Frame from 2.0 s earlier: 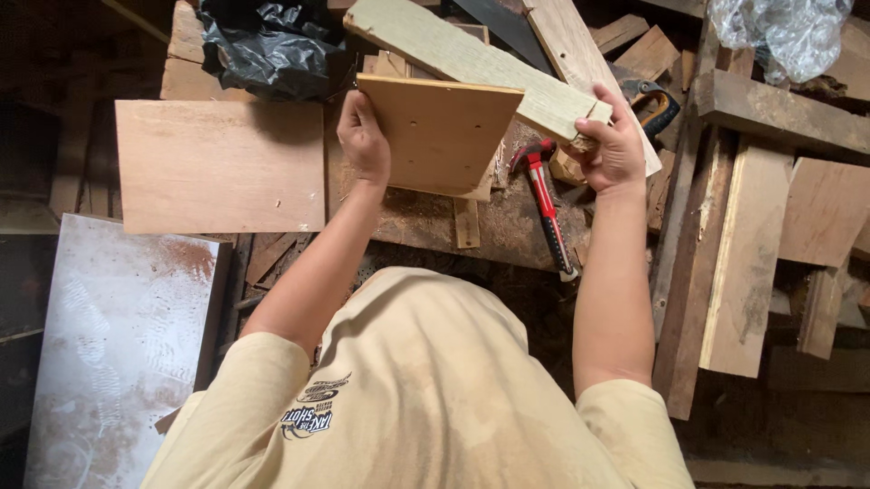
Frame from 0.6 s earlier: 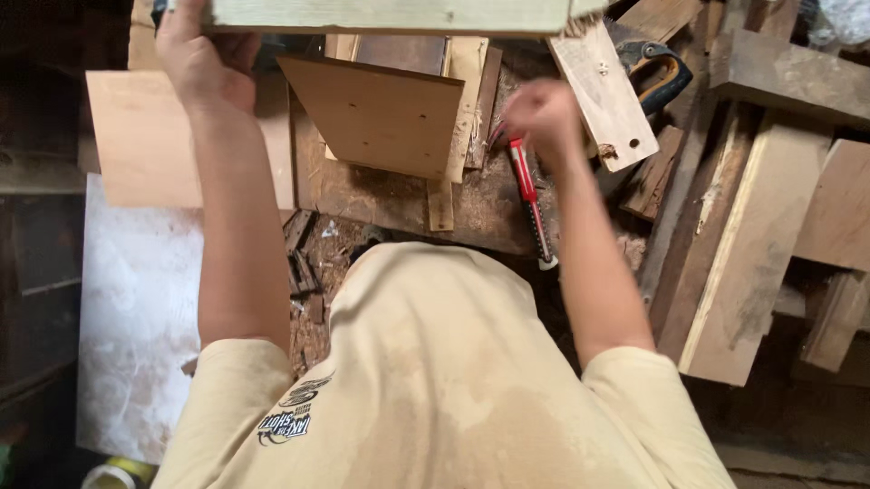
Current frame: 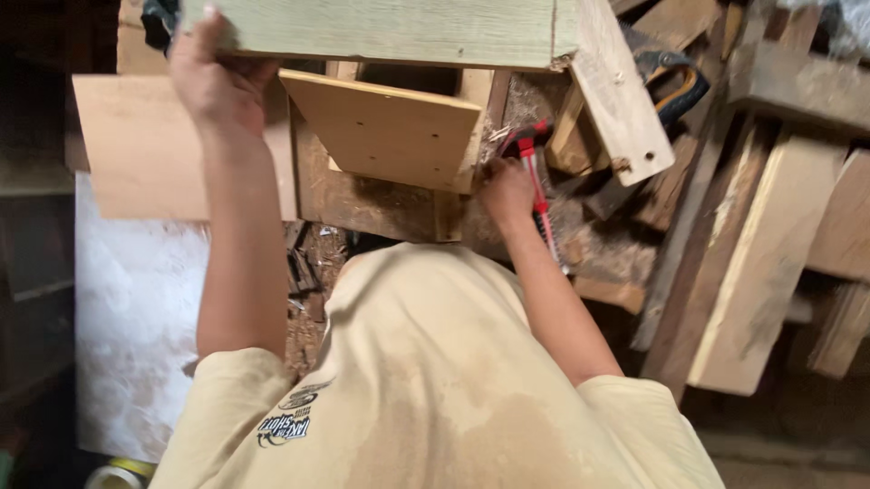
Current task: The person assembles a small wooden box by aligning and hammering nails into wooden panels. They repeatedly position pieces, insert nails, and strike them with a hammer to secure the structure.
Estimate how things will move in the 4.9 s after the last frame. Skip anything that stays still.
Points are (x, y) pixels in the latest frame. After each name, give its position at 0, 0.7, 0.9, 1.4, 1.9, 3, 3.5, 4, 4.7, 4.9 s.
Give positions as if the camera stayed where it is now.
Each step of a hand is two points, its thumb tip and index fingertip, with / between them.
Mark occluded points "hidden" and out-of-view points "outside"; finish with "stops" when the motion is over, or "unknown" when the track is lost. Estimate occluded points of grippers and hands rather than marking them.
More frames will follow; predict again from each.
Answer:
red claw hammer: (538, 194) (538, 194) (538, 194) (538, 194) (538, 194) (568, 193) (598, 196) (595, 104) (598, 130) (591, 143)
wooden box with nailed plywood panel: (387, 132) (387, 132) (387, 132) (387, 132) (387, 132) (438, 140) (445, 130) (442, 103) (439, 114) (441, 121)
pale green wooden plank: (387, 30) (430, 22) (430, 22) (430, 22) (406, 5) (441, 12) stops
steel nail: hidden (522, 232) (470, 233) (376, 197) (294, 77) (371, 139) (389, 112) (373, 4) outside outside
left hand: (205, 15)/(216, 14) (249, 16)/(285, 27) (270, 63)/(276, 91) (344, 204)/(359, 188) (302, 91)/(296, 75) (391, 139)/(394, 130) (398, 110)/(399, 105) (381, 14)/(386, 6) outside outside
right hand: (482, 172)/(489, 171) (519, 214)/(533, 210) (477, 214)/(495, 214) (385, 204)/(410, 210) (480, 24)/outside (560, 217)/(582, 205) (534, 218)/(564, 218) (516, 163)/(563, 156) (536, 184)/(575, 171) (531, 194)/(570, 181)

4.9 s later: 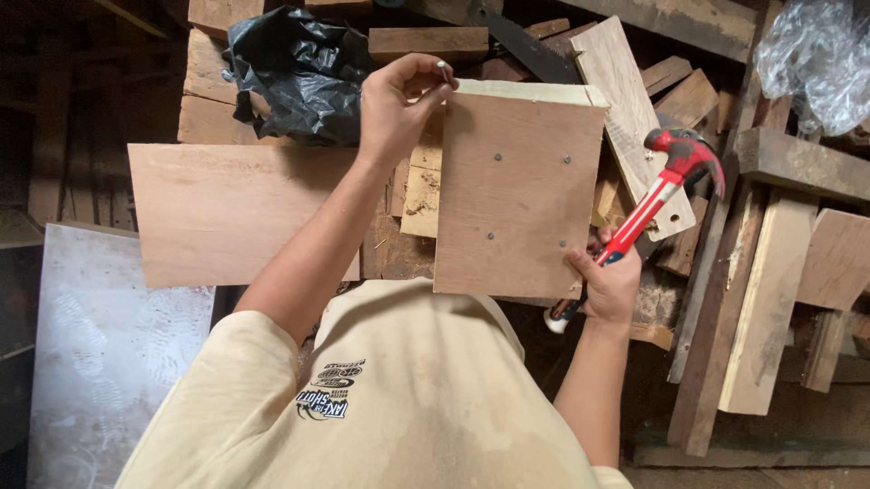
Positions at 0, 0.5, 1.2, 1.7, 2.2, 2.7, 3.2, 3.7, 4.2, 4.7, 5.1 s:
red claw hammer: (642, 215) (621, 243) (629, 246) (658, 249) (675, 194) (550, 164) (556, 152) (619, 131) (619, 144) (605, 154) (606, 151)
wooden box with nailed plywood panel: (518, 194) (517, 215) stops
steel nail: (444, 73) (475, 80) (476, 80) (490, 97) (489, 94) (488, 98) (487, 103) (485, 101) (491, 102) (498, 99) (499, 104)
left hand: (448, 87)/(448, 73) (476, 92)/(474, 79) (478, 92)/(476, 81) (480, 104)/(482, 96) (479, 105)/(483, 92) (479, 106)/(484, 94) (479, 110)/(485, 99) (477, 117)/(481, 107) (490, 115)/(488, 106) stops
right hand: (572, 250)/(601, 238) (561, 279)/(586, 262) (564, 288)/(593, 270) (595, 271)/(617, 267) (649, 239)/(644, 213) (559, 205)/(577, 166) (572, 205)/(589, 161) (616, 196)/(630, 151) (610, 203)/(618, 170) (600, 210)/(613, 177) (603, 209)/(616, 176)

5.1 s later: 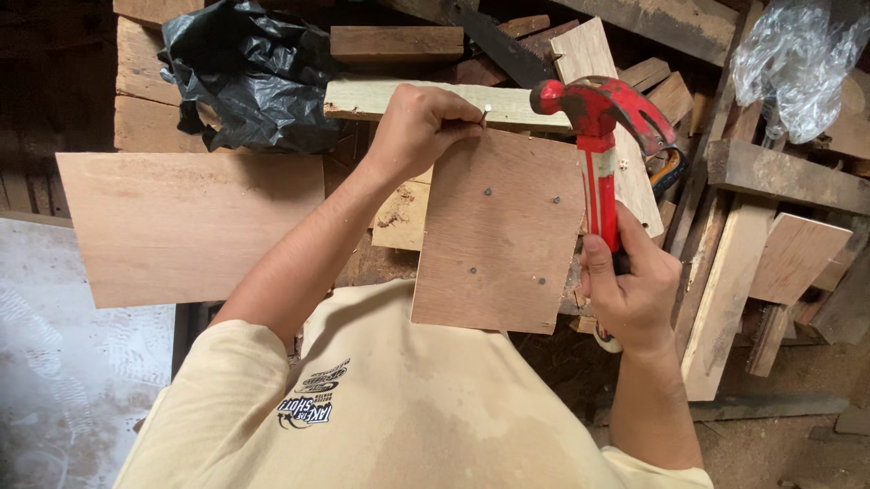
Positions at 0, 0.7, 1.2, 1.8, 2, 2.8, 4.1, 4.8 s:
red claw hammer: (601, 187) (633, 182) (557, 196) (607, 191) (581, 178) (526, 149) (528, 147) (548, 162)
steel nail: (485, 115) (487, 127) (481, 127) (475, 127) (484, 116) (471, 106) (465, 116) (475, 128)
left hand: (477, 127)/(479, 118) (480, 132)/(483, 123) (478, 135)/(479, 128) (472, 129)/(471, 122) (474, 136)/(472, 128) (466, 131)/(468, 94) (467, 127)/(469, 120) (471, 137)/(471, 124)
right hand: (588, 234)/(601, 201) (610, 231)/(628, 190) (567, 242)/(582, 203) (595, 239)/(619, 204) (568, 226)/(570, 195) (522, 175)/(509, 155) (526, 178)/(514, 159) (548, 205)/(555, 174)

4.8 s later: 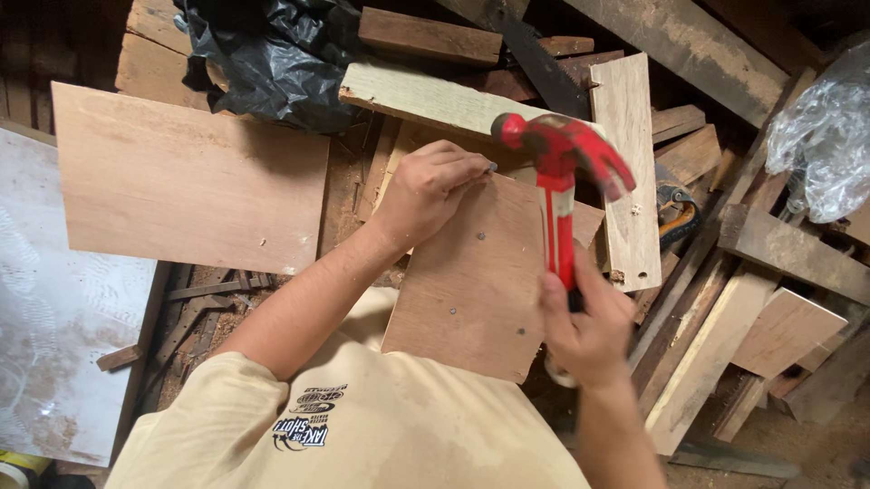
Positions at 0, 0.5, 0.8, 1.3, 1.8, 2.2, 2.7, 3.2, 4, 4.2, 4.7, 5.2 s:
red claw hammer: (559, 228) (644, 266) (633, 268) (746, 299) (566, 268) (650, 290) (652, 279) (634, 277) (599, 254) (644, 258) (687, 265) (672, 231)
steel nail: (489, 168) (479, 177) (480, 185) (479, 185) (484, 183) (475, 191) (472, 192) stops
left hand: (483, 177)/(487, 163) (488, 177)/(490, 170) (490, 175)/(492, 172) (485, 183)/(488, 169) (483, 183)/(488, 171) (484, 181)/(486, 169) (482, 180)/(484, 171) (480, 181)/(487, 166) (467, 162)/(453, 181) (464, 158)/(451, 179) (465, 157)/(450, 176) (474, 161)/(462, 179)
right hand: (547, 276)/(563, 243) (609, 313)/(632, 274) (603, 323)/(634, 283) (604, 329)/(621, 298) (569, 325)/(587, 294) (615, 338)/(641, 297) (604, 331)/(616, 295) (610, 334)/(637, 295) (585, 307)/(609, 264) (615, 312)/(632, 276) (644, 320)/(662, 284) (643, 288)/(664, 241)

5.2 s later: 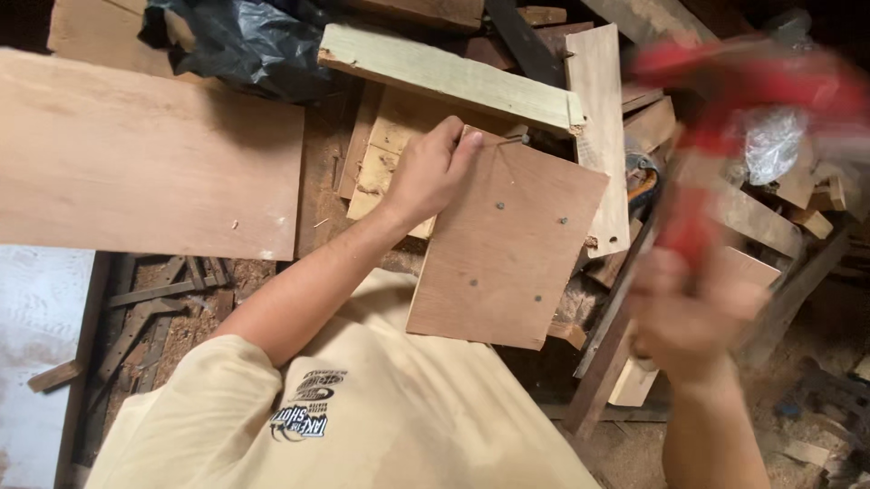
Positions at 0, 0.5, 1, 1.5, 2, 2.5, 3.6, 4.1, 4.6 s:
red claw hammer: (693, 190) (608, 212) (667, 228) (666, 227) (768, 250) (676, 229) (630, 230) (639, 113) (650, 241)
wooden box with nailed plywood panel: (506, 239) (514, 243) (522, 252) (522, 252) (522, 252) (522, 252) (515, 234) (537, 182) (532, 188)
steel nail: (511, 141) (511, 141) (511, 141) (533, 151) (541, 149) (530, 150) (472, 154) (463, 178) (455, 188)
left hand: (478, 139)/(463, 159) (485, 136)/(466, 156) (514, 162)/(506, 111) (527, 158)/(521, 154) (525, 156)/(521, 154) (520, 159)/(514, 154) (460, 158)/(461, 144) (444, 169)/(446, 162) (440, 186)/(452, 177)
right hand: (667, 244)/(685, 199) (611, 265)/(626, 228) (648, 276)/(661, 238) (646, 283)/(660, 246) (715, 291)/(725, 259) (634, 272)/(670, 229) (570, 279)/(600, 252) (614, 157)/(635, 127) (609, 263)/(628, 267)

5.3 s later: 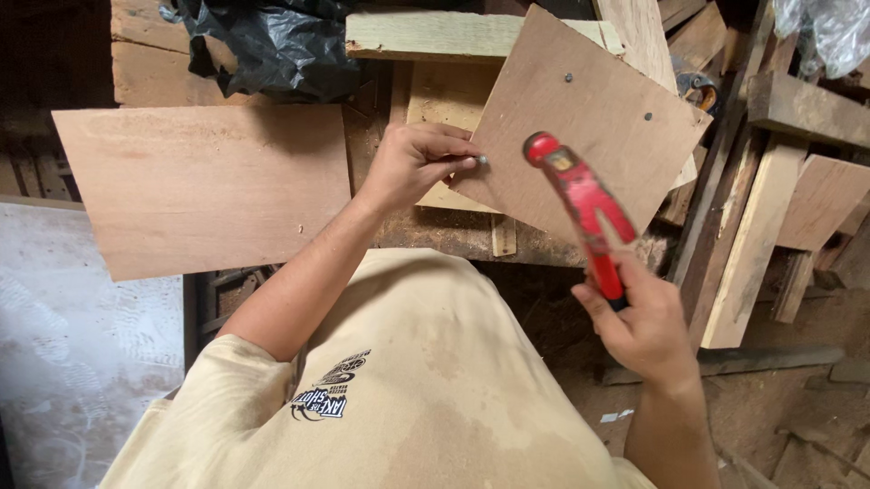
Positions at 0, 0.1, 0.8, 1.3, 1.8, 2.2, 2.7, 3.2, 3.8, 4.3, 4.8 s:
red claw hammer: (595, 238) (582, 234) (572, 210) (562, 213) (570, 214) (560, 251) (574, 265) (602, 281) (572, 253) (612, 272) (550, 250)
steel nail: (480, 162) (476, 160) (473, 147) (453, 174) (457, 168) (470, 180) (466, 181) (470, 181) (466, 175) stops
left hand: (469, 162)/(475, 152) (467, 160)/(473, 149) (465, 158)/(473, 146) (458, 174)/(466, 171) (459, 165)/(466, 160) (461, 173)/(467, 167) stops
right hand: (579, 284)/(592, 262) (569, 279)/(586, 258) (582, 237)/(597, 220) (584, 234)/(596, 221) (575, 225)/(593, 227) (546, 279)/(568, 260) (569, 302)/(576, 271) (564, 301)/(575, 270) (559, 293)/(572, 258) (582, 300)/(585, 263) (568, 292)/(577, 256)

